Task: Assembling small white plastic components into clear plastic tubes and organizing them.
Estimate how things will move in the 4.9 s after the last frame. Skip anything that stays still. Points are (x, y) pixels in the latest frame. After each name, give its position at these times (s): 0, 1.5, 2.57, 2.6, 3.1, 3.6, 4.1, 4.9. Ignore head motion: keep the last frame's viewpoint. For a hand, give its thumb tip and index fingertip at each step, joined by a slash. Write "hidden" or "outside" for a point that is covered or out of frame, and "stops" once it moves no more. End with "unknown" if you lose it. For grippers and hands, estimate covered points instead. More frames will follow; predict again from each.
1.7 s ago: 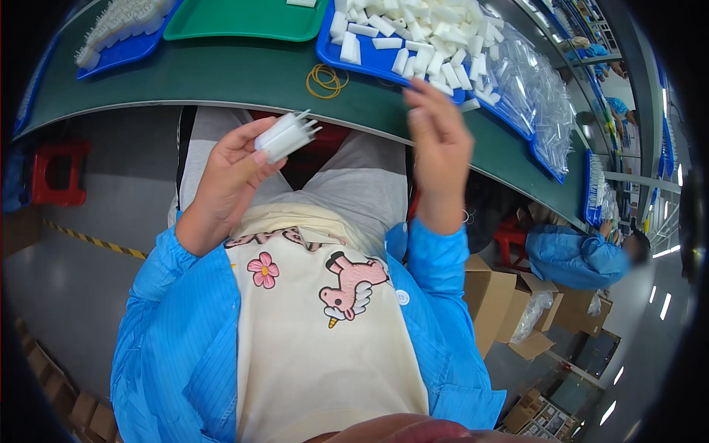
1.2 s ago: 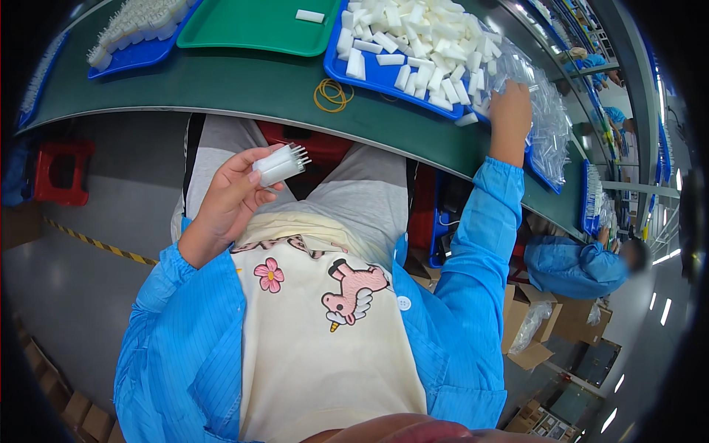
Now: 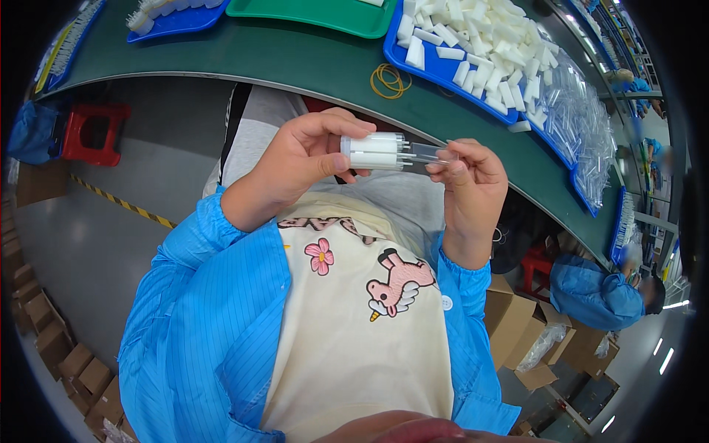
pronged holder filled with white pieces: (372, 151) (360, 160) (362, 163) (361, 166) (354, 169) (355, 174) (350, 191) (320, 164)
clear plastic sleeve: (427, 158) (399, 164) (396, 152) (395, 155) (364, 164) (361, 174) (356, 193) (323, 162)
left hand: (350, 163)/(368, 134) (343, 179)/(363, 153) (348, 190)/(364, 162) (348, 194)/(362, 164) (341, 213)/(354, 174) (320, 176)/(353, 155) (310, 185)/(347, 171) (299, 186)/(344, 119)
right hand: (449, 164)/(453, 146) (409, 185)/(424, 173) (397, 170)/(416, 144) (395, 170)/(416, 144) (357, 189)/(377, 160) (387, 191)/(394, 174) (378, 213)/(388, 195) (419, 132)/(422, 119)

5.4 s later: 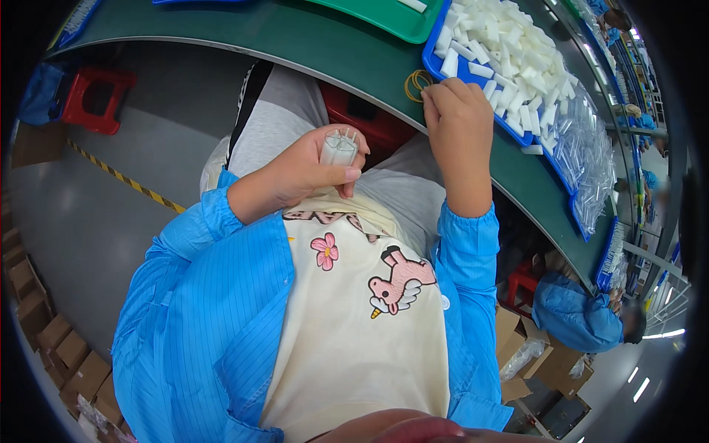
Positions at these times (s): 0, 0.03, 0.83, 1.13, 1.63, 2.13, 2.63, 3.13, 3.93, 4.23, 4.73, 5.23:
pronged holder filled with white pieces: (338, 152) (339, 151) (355, 143) (342, 177) (331, 142) (367, 161) outside hidden hidden hidden hidden hidden
clear plastic sleeve: (339, 148) (341, 147) (356, 140) (343, 175) (331, 138) (370, 160) outside hidden hidden hidden hidden hidden
yellow rubber band: (422, 89) (423, 89) (402, 147) (399, 143) (359, 151) hidden hidden hidden hidden hidden hidden hidden
round holder with white prongs: hidden hidden hidden hidden outside outside outside outside outside outside (374, 91) (390, 117)
pair of white plastic pieces: hidden hidden hidden hidden hidden hidden hidden hidden (516, 103) (497, 89) (512, 91) (460, 128)
left hand: (359, 177)/(368, 147) (361, 176)/(369, 146) (369, 165)/(385, 117) (335, 216)/(371, 188) (330, 165)/(354, 132) (357, 171)/(397, 112) outside unknown
right hand: (430, 96)/(433, 96) (431, 95)/(434, 95) (420, 134)/(418, 133) (446, 116)/(438, 131) (405, 205)/(382, 217) (354, 176)/(366, 133) (486, 165)/(484, 170) (500, 171)/(496, 176) (513, 105)/(527, 103) (491, 92)/(507, 92) (511, 93)/(518, 85) (474, 135)/(484, 123)

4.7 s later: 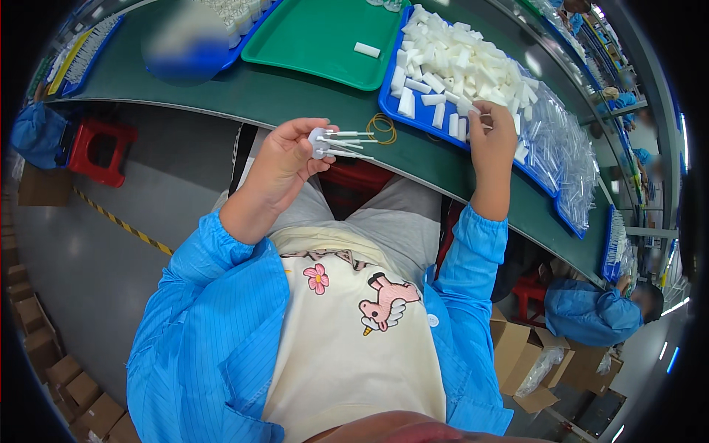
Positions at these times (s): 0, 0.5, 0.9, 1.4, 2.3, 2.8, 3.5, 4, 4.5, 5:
round holder with white prongs: (336, 143) (353, 163) (359, 177) (345, 170) (353, 169) (363, 188) (364, 188) (347, 172) stops
pair of white plastic pieces: (473, 112) (423, 160) (384, 184) (345, 173) (357, 177) (365, 197) hidden hidden hidden hidden
pair of white plastic pieces: hidden hidden hidden hidden (484, 179) (402, 185) (369, 189) (350, 171) hidden hidden
pair of white plastic pieces: hidden hidden hidden hidden hidden hidden hidden hidden (446, 125) (460, 131)
left hand: (304, 140)/(324, 124) (342, 177)/(339, 143) (351, 200)/(349, 162) (335, 180)/(335, 153) (336, 175)/(345, 151) (343, 200)/(357, 177) (350, 204)/(363, 176) (331, 183)/(340, 159) (325, 178)/(330, 153) (328, 181)/(338, 156)
right hand: (472, 114)/(478, 105) (435, 164)/(444, 150) (401, 189)/(406, 177) (473, 162)/(477, 156) (498, 174)/(504, 169) (413, 178)/(423, 176) (382, 177)/(390, 174) (469, 132)/(472, 124) (432, 121)/(434, 117) (453, 136)/(458, 126)

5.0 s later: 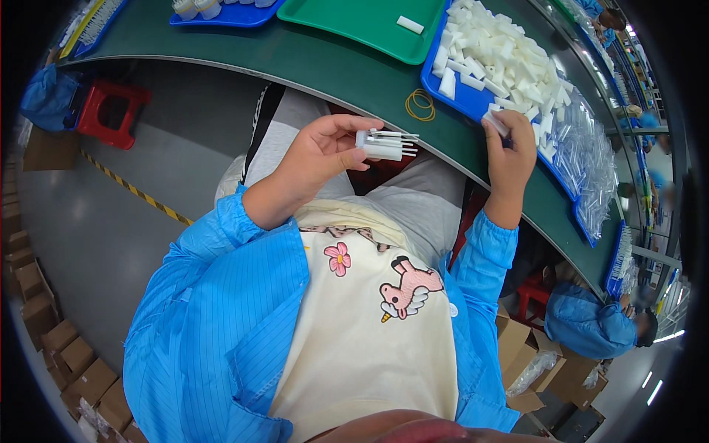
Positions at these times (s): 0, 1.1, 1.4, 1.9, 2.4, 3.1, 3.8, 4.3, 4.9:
round holder with white prongs: (381, 144) (381, 153) (379, 153) (381, 157) (386, 161) (380, 150) (372, 145) (373, 145) (380, 152)
pair of white plastic pieces: (496, 120) (438, 157) (428, 156) (428, 156) (403, 162) (383, 148) hidden hidden hidden
white plastic piece: hidden hidden hidden hidden hidden hidden (453, 89) (470, 100) (432, 152)
left hand: (361, 150)/(374, 126) (356, 152)/(368, 141) (359, 161)/(368, 139) (359, 167)/(369, 147) (363, 171)/(374, 153) (364, 160)/(373, 133) (353, 151)/(359, 138) (353, 157)/(366, 128) (356, 164)/(371, 136)
right hand: (489, 124)/(495, 115) (450, 163)/(450, 156) (436, 166)/(439, 157) (434, 171)/(438, 156) (416, 178)/(418, 160) (467, 104)/(470, 95) (454, 91)/(461, 85) (480, 111)/(483, 105) (439, 167)/(447, 152)

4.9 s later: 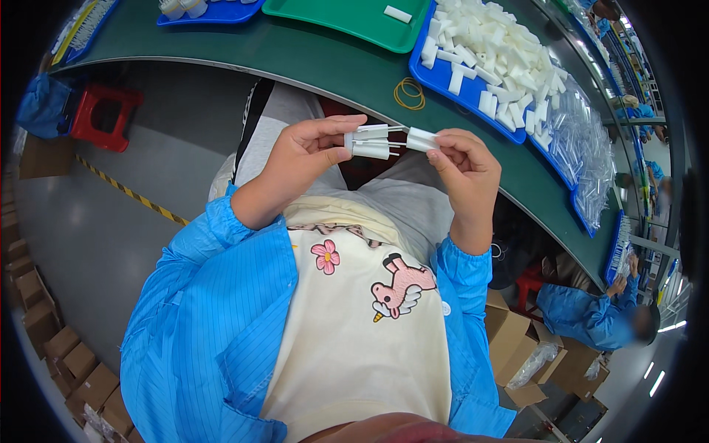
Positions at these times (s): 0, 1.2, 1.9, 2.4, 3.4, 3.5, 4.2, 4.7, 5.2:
round holder with white prongs: (369, 142) (374, 151) (362, 150) (361, 142) (379, 133) (379, 136) (381, 143) (380, 146) (384, 148)
white plastic piece: (422, 141) (381, 141) (365, 143) (365, 132) (384, 122) (384, 125) (385, 132) stops
pair of white plastic pieces: hidden hidden (460, 72) (459, 63) (434, 142) (430, 145) (413, 149) (409, 149) (391, 152)
left hand: (345, 156)/(359, 127) (354, 164)/(367, 140) (345, 157)/(353, 135) (342, 154)/(349, 137) (357, 147)/(371, 113) (357, 147)/(371, 115) (358, 154)/(373, 127) (356, 156)/(373, 129) (365, 165)/(379, 140)
right hand: (431, 156)/(438, 140) (388, 166)/(394, 152) (456, 72)/(471, 70) (461, 77)/(466, 70) (444, 155)/(449, 142) (440, 159)/(445, 144) (423, 164)/(427, 149) (418, 164)/(420, 148) (397, 169)/(400, 151)

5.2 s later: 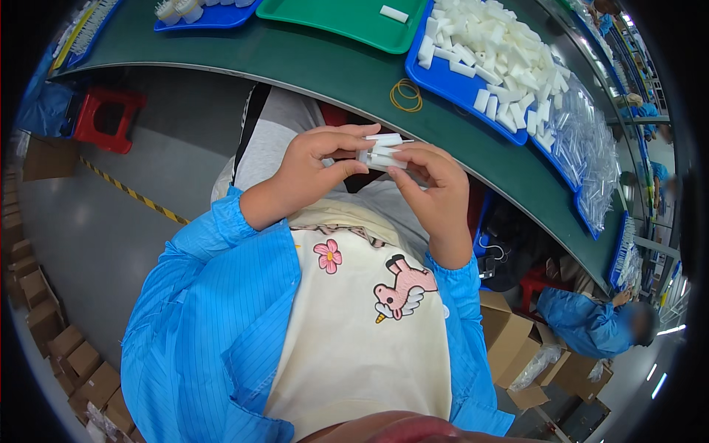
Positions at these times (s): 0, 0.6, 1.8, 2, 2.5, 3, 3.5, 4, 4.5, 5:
round holder with white prongs: (381, 153) (378, 152) (378, 156) (378, 159) (375, 158) (372, 157) (373, 165) (368, 166) (383, 162) (384, 167)
clear plastic sleeve: hidden hidden (472, 161) (436, 161) (422, 167) (408, 167) (409, 169) (398, 172) (416, 160) (393, 164)
right hand: (394, 174)/(397, 155) (402, 167)/(406, 158) (482, 174)/(491, 160) (445, 178)/(453, 166) (438, 178)/(443, 162) (418, 183)/(420, 173) (415, 181)/(420, 175) (408, 185)/(413, 177) (422, 170)/(433, 148) (387, 181)/(407, 153)

